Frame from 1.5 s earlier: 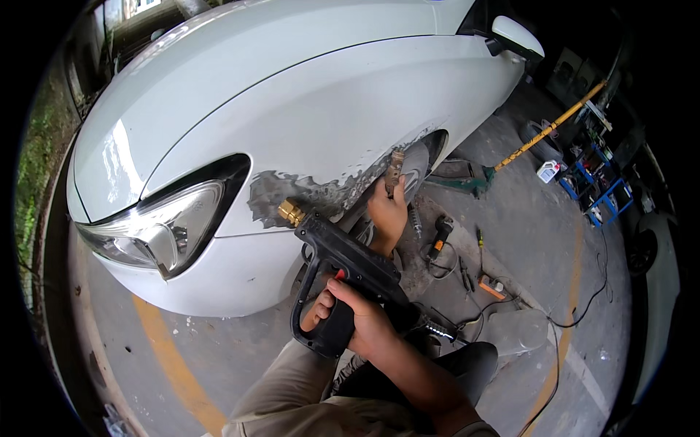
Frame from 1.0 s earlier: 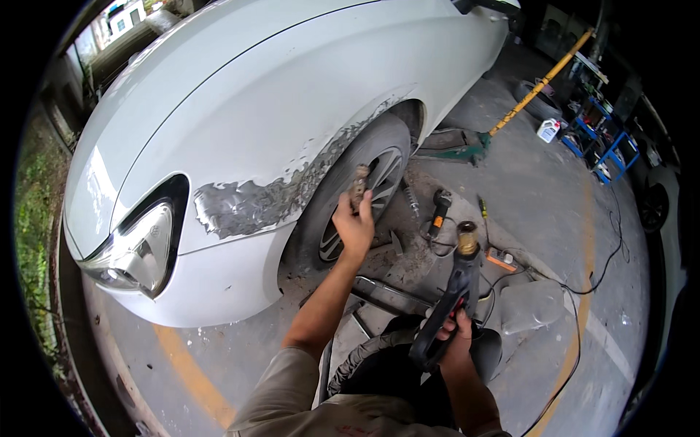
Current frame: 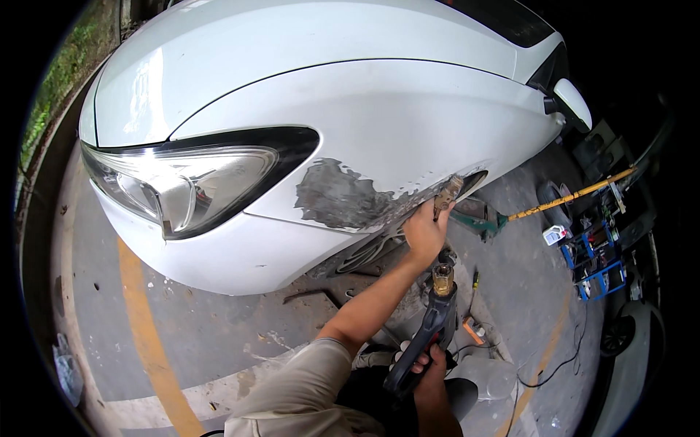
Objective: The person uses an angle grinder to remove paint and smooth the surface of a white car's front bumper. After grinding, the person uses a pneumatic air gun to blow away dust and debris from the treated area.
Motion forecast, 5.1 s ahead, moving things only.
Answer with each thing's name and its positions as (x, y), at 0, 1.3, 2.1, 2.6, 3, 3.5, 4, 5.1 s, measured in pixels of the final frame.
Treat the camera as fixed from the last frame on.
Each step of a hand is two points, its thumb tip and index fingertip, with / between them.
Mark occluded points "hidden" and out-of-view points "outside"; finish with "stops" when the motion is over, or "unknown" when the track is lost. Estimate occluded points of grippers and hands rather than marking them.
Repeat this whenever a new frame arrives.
black spot-welding gun with brass tip: (432, 322) (393, 289) (376, 284) (435, 313) (411, 356) (457, 357) (476, 330) (433, 431)
brass ground clamp on thick cable: (446, 196) (444, 200) (433, 198) (427, 197) (441, 205) stops
left hand: (449, 205)/(436, 199) (449, 209)/(437, 202) (438, 204)/(430, 204) (434, 209)/(416, 203) (378, 315)/(372, 306) (362, 336)/(354, 336) (341, 355)/(333, 355) outside
right hand: (437, 347)/(418, 340) (400, 316)/(387, 317) (361, 298)/(352, 300) (427, 335)/(419, 330) (411, 380)/(399, 376) (464, 367)/(452, 375) (482, 342)/(479, 341) (442, 422)/(437, 429)

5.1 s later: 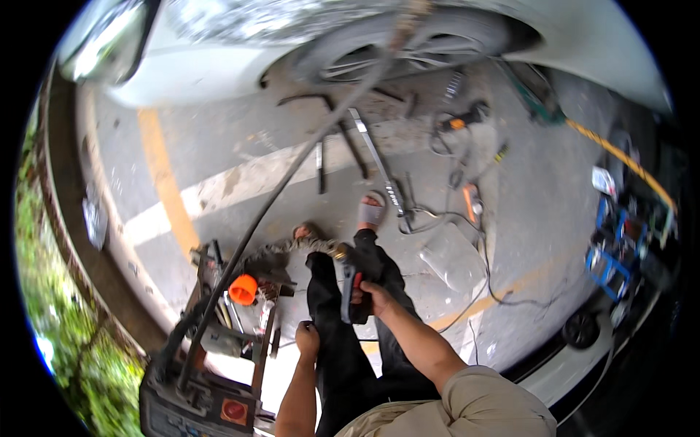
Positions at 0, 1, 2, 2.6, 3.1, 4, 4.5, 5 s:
black spot-welding gun with brass tip: (352, 286) (408, 296) (470, 245) (470, 246) (437, 247) (374, 318) (354, 392) (336, 387)
chrome slide hammer with brass tip: (454, 84) (454, 84) (454, 84) (434, 94) (399, 200) (141, 416) (194, 405) (311, 363)
left hand: (311, 325)/(310, 325) (375, 238)/(369, 230) (409, 123)/(400, 121) (427, 98)/(422, 82) (383, 209)/(357, 223) (97, 274)/(148, 313) (187, 295)/(212, 341) (310, 271)/(300, 309)
right hand: (364, 283)/(358, 287) (414, 304)/(406, 300) (469, 251)/(461, 242) (470, 252)/(461, 244) (439, 250)/(433, 242) (370, 335)/(364, 335) (369, 407)/(339, 405) (338, 398)/(328, 397)

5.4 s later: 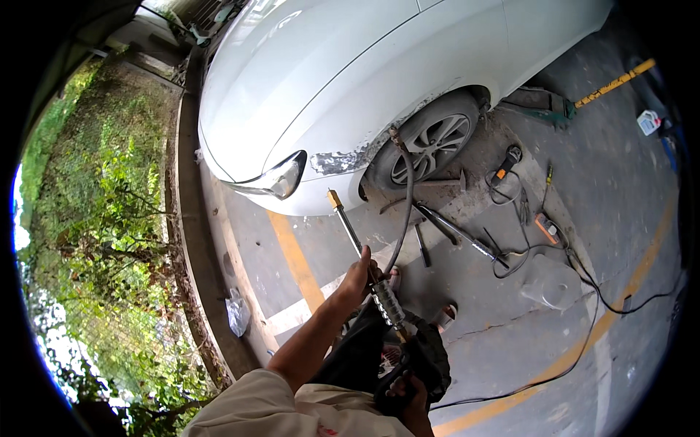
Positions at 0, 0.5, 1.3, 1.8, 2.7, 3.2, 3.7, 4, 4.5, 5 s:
black spot-welding gun with brass tip: (420, 366) (388, 352) (368, 351) stops
chrome slide hammer with brass tip: (367, 268) (362, 244) (344, 238) (344, 235) (344, 236) (345, 238) (345, 238) (343, 235) (344, 237) (351, 245)
left hand: (366, 246)/(373, 270) (366, 233)/(372, 252) (347, 225)/(348, 243) (347, 225)/(351, 244) (348, 224)/(352, 244) (350, 230)/(356, 245) (348, 231)/(353, 246) (343, 213)/(348, 229) (340, 225)/(355, 237) (326, 213)/(353, 221)
right hand: (415, 375)/(408, 375) (388, 365)/(381, 364) (368, 363)/(362, 360) (367, 363)/(357, 361) (367, 363)/(360, 359) (367, 364)/(363, 359) (368, 365)/(365, 361) (369, 365)/(364, 362) (368, 367)/(361, 362) (367, 368)/(359, 366)

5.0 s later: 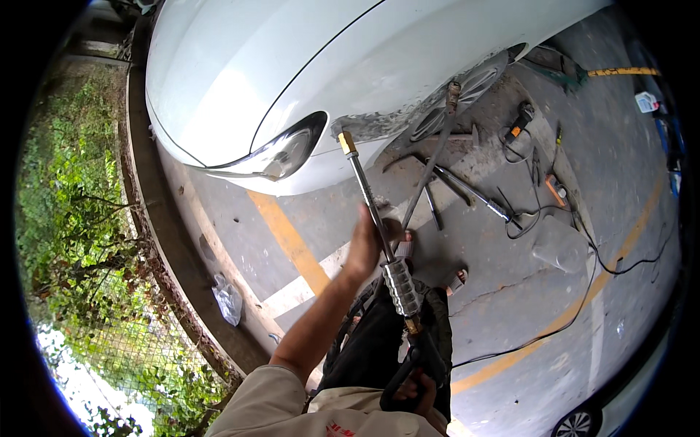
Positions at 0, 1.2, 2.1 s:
chrome slide hammer with brass tip: (382, 232) (380, 229) (377, 247)
left hand: (358, 201)/(388, 205) (338, 143)/(354, 151) (326, 159)/(347, 174)

